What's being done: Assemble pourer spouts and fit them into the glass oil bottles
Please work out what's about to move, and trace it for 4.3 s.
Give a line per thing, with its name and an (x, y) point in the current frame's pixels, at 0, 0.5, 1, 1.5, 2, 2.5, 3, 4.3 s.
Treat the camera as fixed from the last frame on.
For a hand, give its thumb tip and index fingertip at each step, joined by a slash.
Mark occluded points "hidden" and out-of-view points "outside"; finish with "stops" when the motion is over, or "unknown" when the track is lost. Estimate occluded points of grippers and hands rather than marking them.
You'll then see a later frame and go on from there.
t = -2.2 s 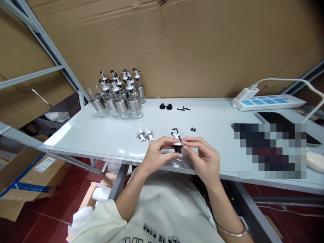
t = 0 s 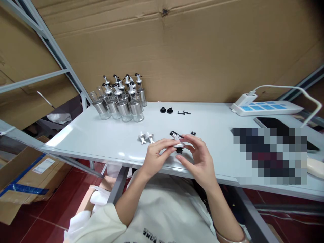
assembled silver and black pourer spout: (179, 143) (182, 143) (189, 150) (186, 146) (187, 145) (190, 143) (193, 143) (185, 119)
glass oil bottle with steel sleeve: (102, 109) (102, 109) (102, 109) (102, 109) (98, 104) (163, 138) (174, 147) (176, 142)
left hand: (176, 148)/(182, 144) (179, 151)/(180, 145) (183, 154)/(190, 153) (90, 92)/(84, 88) (92, 91)/(83, 84) (162, 122)/(153, 111) (176, 141)/(172, 127) (190, 133)/(181, 113)
right hand: (177, 154)/(183, 138) (180, 153)/(182, 144) (185, 153)/(186, 150) (185, 151)/(186, 145) (186, 151)/(187, 145) (189, 149)/(192, 144) (192, 149)/(196, 146) (176, 132)/(180, 118)

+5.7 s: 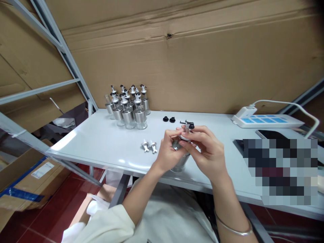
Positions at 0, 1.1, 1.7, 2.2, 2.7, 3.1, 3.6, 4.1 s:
assembled silver and black pourer spout: (187, 132) (169, 103) (124, 115) (126, 111) (126, 107) (125, 106) (123, 107) (114, 108)
glass oil bottle with steel sleeve: (179, 157) (153, 127) (127, 133) (130, 128) (129, 125) (129, 125) (127, 125) (120, 127)
open glass bottle with steel sleeve: (111, 109) (111, 109) (109, 110) (101, 118) (98, 117) stops
glass oil bottle with spout: (118, 115) (118, 115) (118, 115) (118, 115) (116, 115) (117, 109) (115, 108) hidden
left hand: (193, 147)/(181, 135) (99, 95)/(97, 85) (109, 103)/(113, 101) (103, 111)/(100, 106) (116, 115)/(114, 101) (117, 114)/(119, 106) (107, 98)/(107, 91) (106, 103)/(106, 101)
right hand: (182, 142)/(180, 139) (161, 119)/(162, 110) (125, 125)/(119, 123) (128, 121)/(121, 114) (128, 118)/(120, 111) (128, 118)/(120, 111) (126, 121)/(118, 109) (119, 126)/(111, 112)

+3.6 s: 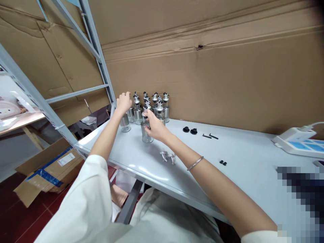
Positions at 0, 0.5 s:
assembled silver and black pourer spout: (146, 113) (137, 114)
glass oil bottle with steel sleeve: (147, 131) (140, 131)
left hand: (130, 103)/(131, 96) (128, 107)/(128, 106)
right hand: (147, 127)/(141, 115) (139, 131)/(134, 116)

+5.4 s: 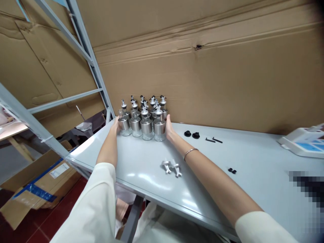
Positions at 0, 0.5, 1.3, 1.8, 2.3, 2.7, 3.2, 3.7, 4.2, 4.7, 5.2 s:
silver spout body: (177, 169) (177, 169) (177, 169) (177, 169) (179, 167) (216, 180) (214, 178) (201, 157) (203, 162) (212, 174) (220, 187)
silver spout body: (167, 167) (167, 167) (167, 167) (167, 167) (174, 166) (185, 173) (204, 186) (198, 177) (193, 169) (188, 161) (188, 161)
small black spout cap: (234, 171) (234, 171) (234, 171) (234, 171) (234, 171) (234, 171) (234, 171) (234, 171) (234, 171) (238, 176) (240, 192)

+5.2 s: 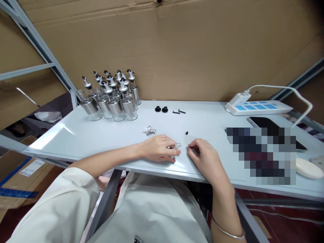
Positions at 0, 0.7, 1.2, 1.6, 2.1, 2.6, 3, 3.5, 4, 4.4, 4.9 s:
small black spout cap: (189, 147) (186, 144) (186, 144) (184, 145) (183, 144) (183, 142) (182, 143) (181, 141) stops
left hand: (176, 161)/(177, 154) (175, 160)/(175, 151) (175, 159)/(176, 152) (174, 159)/(175, 153) (175, 160)/(174, 153) (174, 159)/(174, 151) (173, 158)/(174, 152) (174, 158)/(174, 151) (175, 157)/(174, 148) stops
right hand: (190, 148)/(190, 150) (187, 147)/(187, 146) (187, 147)/(188, 140) (186, 147)/(189, 140) (185, 146)/(186, 141) (185, 147)/(184, 148) (185, 148)/(183, 150) (184, 149)/(181, 148) (181, 151)/(181, 148) (179, 152)/(176, 150) (180, 152)/(177, 151)

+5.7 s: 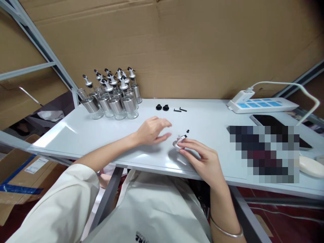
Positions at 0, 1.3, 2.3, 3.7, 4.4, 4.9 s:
silver spout body: (179, 141) (187, 140) (185, 142) (181, 141) (178, 140) (175, 139)
black ribbed stopper: (166, 107) (173, 136) (174, 140) stops
left hand: (169, 136)/(172, 127) (172, 141)/(169, 138) (172, 144)/(172, 142) (174, 146)/(176, 142) (172, 148)/(178, 141) (175, 144)/(174, 139)
right hand: (181, 150)/(176, 146) (187, 146)/(192, 129) (188, 146)/(188, 143) (180, 142)/(182, 139) (180, 140)/(179, 140) (178, 141)/(176, 139)

